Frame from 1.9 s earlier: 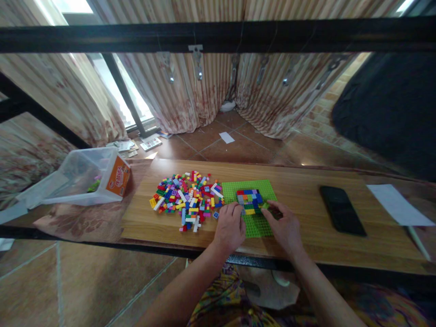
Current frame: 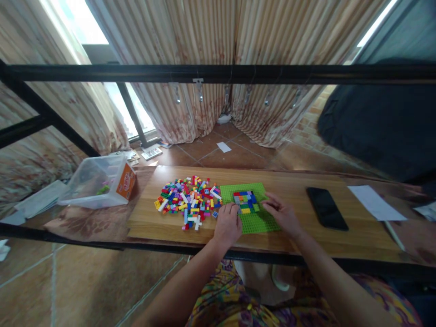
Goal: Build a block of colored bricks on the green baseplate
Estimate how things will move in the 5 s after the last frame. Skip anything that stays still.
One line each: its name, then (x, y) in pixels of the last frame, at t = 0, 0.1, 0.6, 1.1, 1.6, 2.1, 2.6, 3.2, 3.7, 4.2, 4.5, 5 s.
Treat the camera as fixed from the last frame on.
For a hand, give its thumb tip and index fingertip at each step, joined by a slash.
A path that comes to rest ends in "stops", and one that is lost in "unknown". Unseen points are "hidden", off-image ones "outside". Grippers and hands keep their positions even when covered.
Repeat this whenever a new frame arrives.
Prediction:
small purple brick: hidden hidden hidden hidden hidden hidden hidden hidden (233, 219) (224, 219) (211, 211) (208, 211)
left hand: (236, 219)/(241, 211) (236, 218)/(241, 211) (240, 219)/(244, 212) (240, 221)/(245, 212) (240, 219)/(244, 211) (240, 230)/(245, 222) (204, 251)/(212, 245) (198, 232)/(204, 228) (206, 231)/(212, 226) (202, 218)/(205, 211) (197, 221)/(200, 212) (198, 220)/(201, 213)
right hand: (263, 205)/(261, 197) (265, 197)/(264, 193) (244, 186)/(244, 180) (237, 191)/(242, 182) (264, 180)/(258, 179) (251, 208)/(248, 207) (214, 218)/(211, 218) (216, 207)/(214, 208) (236, 219)/(229, 218) (225, 221)/(220, 220) (213, 215)/(209, 215) (209, 214)/(207, 211)

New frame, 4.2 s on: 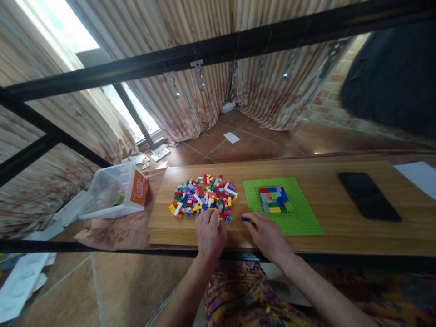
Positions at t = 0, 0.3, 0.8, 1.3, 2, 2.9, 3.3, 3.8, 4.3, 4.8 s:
small purple brick: (244, 219) (229, 210) (226, 210) (231, 212) (280, 200) (283, 202) stops
right hand: (246, 221)/(240, 220) (232, 215)/(227, 214) (227, 213)/(224, 211) (226, 215)/(231, 216) (283, 202)/(278, 202) (285, 202)/(283, 204) (285, 203)/(288, 202) (286, 200)/(287, 198) (283, 200)/(287, 199) (283, 198)/(287, 200)

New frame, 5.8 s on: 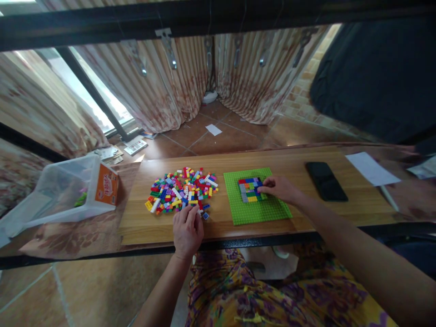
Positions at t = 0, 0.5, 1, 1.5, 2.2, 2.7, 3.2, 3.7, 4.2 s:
blue square brick: (206, 215) (206, 215) (206, 215) (211, 214) (255, 209) (248, 208) (213, 204) hidden hidden
left hand: (198, 215)/(199, 206) (198, 216)/(200, 208) (199, 218)/(201, 208) (198, 218)/(200, 208) (198, 217)/(200, 209) (198, 218)/(200, 208) (198, 223)/(203, 218) (203, 225)/(206, 226) (183, 222)/(188, 216)
right hand: (256, 191)/(262, 191) (265, 178)/(266, 182) (218, 214)/(214, 216) (209, 217)/(208, 220) (252, 210)/(252, 205) (246, 210)/(244, 204) (213, 205)/(209, 204) (210, 186)/(205, 184) (220, 193)/(216, 194)

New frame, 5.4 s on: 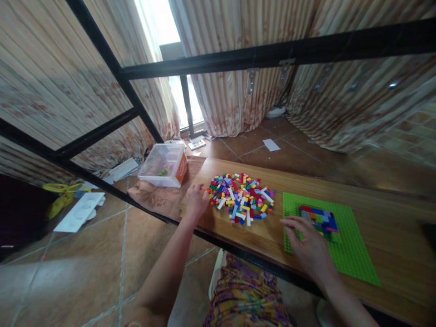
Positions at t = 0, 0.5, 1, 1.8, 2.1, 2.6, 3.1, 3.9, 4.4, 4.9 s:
small orange brick: (205, 189) (204, 187) (289, 239) (326, 221) stops
left hand: (205, 192)/(205, 186) (205, 189)/(206, 189) (297, 240)/(294, 245) (266, 231)/(272, 232) stops
right hand: (286, 226)/(281, 224) (291, 234)/(283, 232) (290, 245)/(284, 235) (327, 222)/(323, 223) (328, 222)/(320, 222) (328, 223)/(321, 224) (332, 225)/(323, 224) (336, 227)/(319, 219) (328, 221)/(321, 221) (333, 221)/(332, 220)

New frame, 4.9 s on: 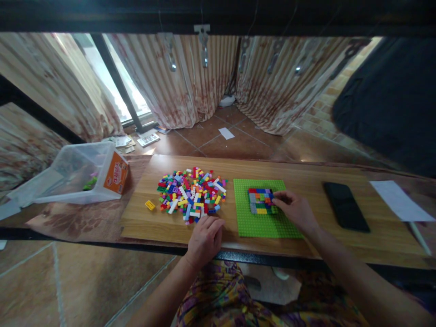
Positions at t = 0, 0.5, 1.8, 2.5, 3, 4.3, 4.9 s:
small pale blue brick: hidden hidden hidden (218, 210) (255, 222) (268, 208) (269, 207)
left hand: (221, 226)/(226, 225) (222, 226)/(227, 224) (215, 233)/(222, 231) (206, 237)/(213, 235) (207, 234)/(213, 233) stops
right hand: (272, 199)/(272, 197) (268, 200)/(270, 198) (274, 199)/(273, 198) (219, 212)/(216, 211) (256, 223)/(251, 217) (270, 207)/(273, 203) (271, 203)/(272, 201)

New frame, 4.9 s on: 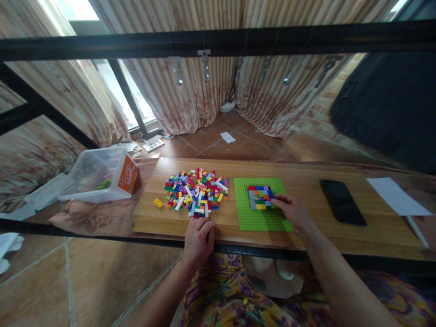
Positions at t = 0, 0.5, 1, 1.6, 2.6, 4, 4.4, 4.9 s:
left hand: (212, 227)/(216, 226) (212, 227)/(216, 225) (212, 227)/(217, 227) (216, 210)/(216, 210) (260, 199)/(268, 197) (261, 200)/(267, 198) (264, 209)/(267, 199) (257, 209)/(265, 200)
right hand: (270, 199)/(271, 198) (265, 200)/(270, 199) (265, 202)/(269, 200) (301, 203)/(299, 203) (300, 208)/(296, 208) stops

